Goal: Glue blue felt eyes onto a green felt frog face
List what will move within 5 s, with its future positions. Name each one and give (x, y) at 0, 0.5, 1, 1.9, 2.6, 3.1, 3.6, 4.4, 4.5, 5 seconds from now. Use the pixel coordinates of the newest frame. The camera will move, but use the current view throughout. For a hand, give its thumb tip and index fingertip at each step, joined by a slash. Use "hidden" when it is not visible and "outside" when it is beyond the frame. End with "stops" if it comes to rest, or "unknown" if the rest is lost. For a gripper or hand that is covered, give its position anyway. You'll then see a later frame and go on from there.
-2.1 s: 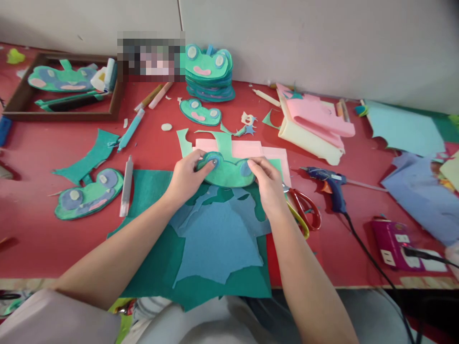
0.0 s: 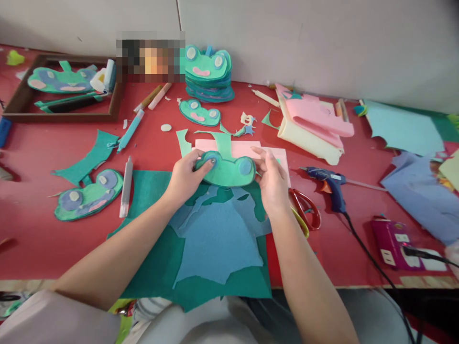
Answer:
green felt frog face: (227, 171) (226, 168) (226, 169) (227, 170) (228, 171) (228, 171) (228, 172) (230, 169) (232, 169) (229, 199)
blue felt eye circle: (211, 162) (210, 160) (211, 161) (212, 162) (213, 162) (213, 163) (212, 163) (215, 160) (217, 161) (213, 186)
blue felt eye circle: (245, 166) (244, 162) (244, 163) (246, 163) (246, 164) (246, 164) (246, 165) (250, 162) (252, 161) (245, 188)
left hand: (213, 160)/(210, 164) (213, 159)/(210, 162) (213, 161)/(207, 166) (213, 161)/(207, 166) (214, 162)/(207, 167) (214, 162)/(208, 167) (214, 163)/(208, 167) (216, 162)/(210, 164) (216, 161)/(209, 164) (213, 189)/(206, 194)
right hand: (266, 153)/(251, 151) (246, 161)/(245, 163) (247, 161)/(246, 163) (244, 163)/(245, 165) (245, 162)/(249, 172) (243, 164)/(248, 172) (243, 163)/(248, 171) (249, 160)/(251, 168) (252, 159)/(252, 166) (243, 188)/(245, 186)

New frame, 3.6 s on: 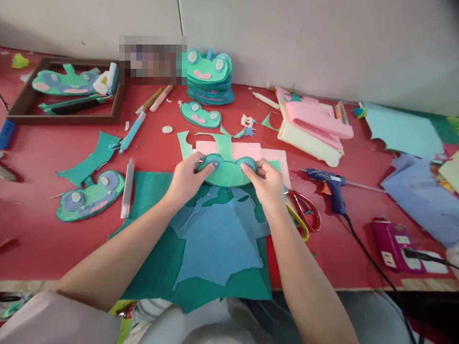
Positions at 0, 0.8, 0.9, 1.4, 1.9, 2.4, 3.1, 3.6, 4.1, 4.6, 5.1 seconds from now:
green felt frog face: (228, 173) (231, 170) (232, 171) (229, 200) (227, 197) (225, 195) (227, 196) (226, 196) (226, 197) (230, 201) (231, 199)
blue felt eye circle: (213, 164) (215, 162) (217, 162) (214, 188) (214, 191) stops
blue felt eye circle: (247, 166) (250, 164) (252, 163) (245, 189) stops
blue hot glue gun: (331, 183) (331, 183) (331, 183) (331, 183) (331, 183) (331, 183) (331, 183) (330, 179) (339, 170) (287, 179) (285, 179)
left hand: (214, 164)/(208, 168) (217, 164)/(210, 166) (217, 162)/(209, 166) (213, 190)/(206, 195) (247, 235)/(244, 203) unknown
right hand: (243, 165)/(248, 173) (249, 162)/(251, 170) (252, 161)/(252, 167) (243, 189)/(246, 187) (243, 190)/(245, 188) (244, 191)/(245, 184) unknown

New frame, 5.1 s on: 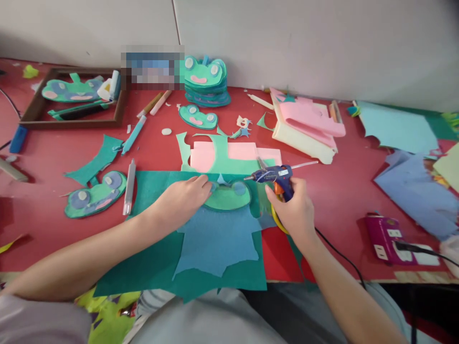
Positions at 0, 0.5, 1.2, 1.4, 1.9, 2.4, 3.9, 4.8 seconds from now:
blue felt eye circle: (213, 188) (224, 194) stops
blue hot glue gun: (278, 176) (278, 176) (271, 181) (273, 179) (267, 180) (268, 181) (263, 183) (262, 182)
left hand: (203, 194)/(205, 195) (220, 189)/(219, 194) (219, 187)/(219, 190) (219, 187)/(219, 190) (218, 186)/(220, 188) (218, 187)/(221, 189) (216, 191)/(221, 190) (217, 191)/(219, 186)
right hand: (266, 189)/(284, 182) (266, 190)/(285, 181) (263, 196)/(282, 184) (263, 195)/(284, 183) (259, 196)/(278, 185) (260, 196)/(277, 184) (260, 197)/(273, 184) (265, 196)/(270, 184)

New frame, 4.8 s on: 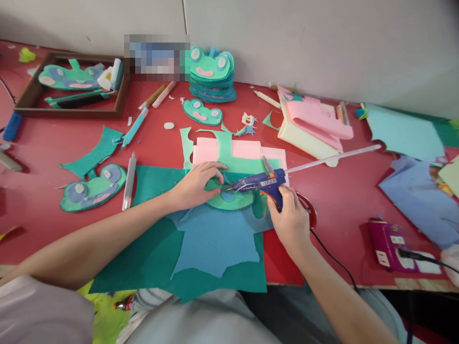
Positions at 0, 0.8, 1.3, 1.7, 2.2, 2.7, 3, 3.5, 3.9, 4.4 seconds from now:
blue hot glue gun: (268, 183) (270, 183) (271, 186) (271, 185) (272, 185) (274, 186) (275, 190) (276, 195) (283, 193) (334, 167)
right hand: (269, 197)/(275, 185) (271, 198)/(278, 187) (271, 199)/(279, 188) (271, 199)/(279, 187) (272, 199)/(280, 188) (274, 200)/(282, 190) (277, 200)/(284, 191) (281, 204)/(284, 198) (280, 203)/(292, 195) (311, 180)/(335, 175)

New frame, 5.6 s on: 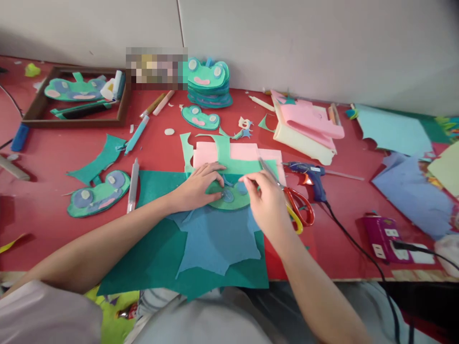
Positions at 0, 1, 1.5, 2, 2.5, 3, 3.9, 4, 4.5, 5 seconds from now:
blue felt eye circle: (228, 195) (228, 195) (227, 191) (226, 174) (223, 180) (222, 181) (225, 181) (225, 181) (225, 180) (215, 187)
left hand: (220, 194)/(223, 188) (222, 193)/(223, 193) (222, 187)/(223, 186) (219, 173)/(218, 185) (220, 174)/(218, 187) (221, 178)/(217, 186) (220, 179)/(219, 184) (220, 179)/(219, 185) (220, 179)/(218, 184) (211, 185)/(209, 190)
right hand: (250, 179)/(243, 182) (236, 187)/(233, 192) (235, 187)/(232, 189) (242, 178)/(234, 174) (238, 184)/(226, 181) (237, 184)/(225, 181) (231, 180)/(233, 183) (232, 180)/(233, 183) (232, 179)/(233, 182) (233, 176)/(233, 184)

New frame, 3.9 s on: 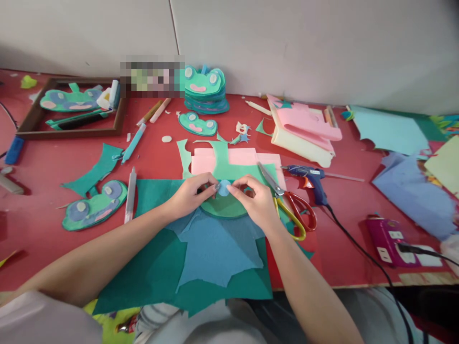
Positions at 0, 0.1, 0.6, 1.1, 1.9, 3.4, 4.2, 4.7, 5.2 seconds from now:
blue felt eye circle: (224, 188) (224, 188) (224, 187) (213, 194) stops
left hand: (219, 186)/(217, 192) (219, 186)/(217, 192) (219, 186)/(216, 192) (210, 192)/(208, 198) (209, 194)/(206, 198) (207, 189)/(203, 193) (210, 192)/(205, 199) (211, 193)/(205, 199) (215, 197)/(200, 201)
right hand: (230, 187)/(232, 190) (230, 187)/(232, 190) (231, 186)/(232, 189) (232, 183)/(232, 191) (228, 186)/(229, 193) (225, 188)/(226, 195) (226, 189)/(220, 189) (220, 194)/(221, 191) (224, 190)/(221, 192)

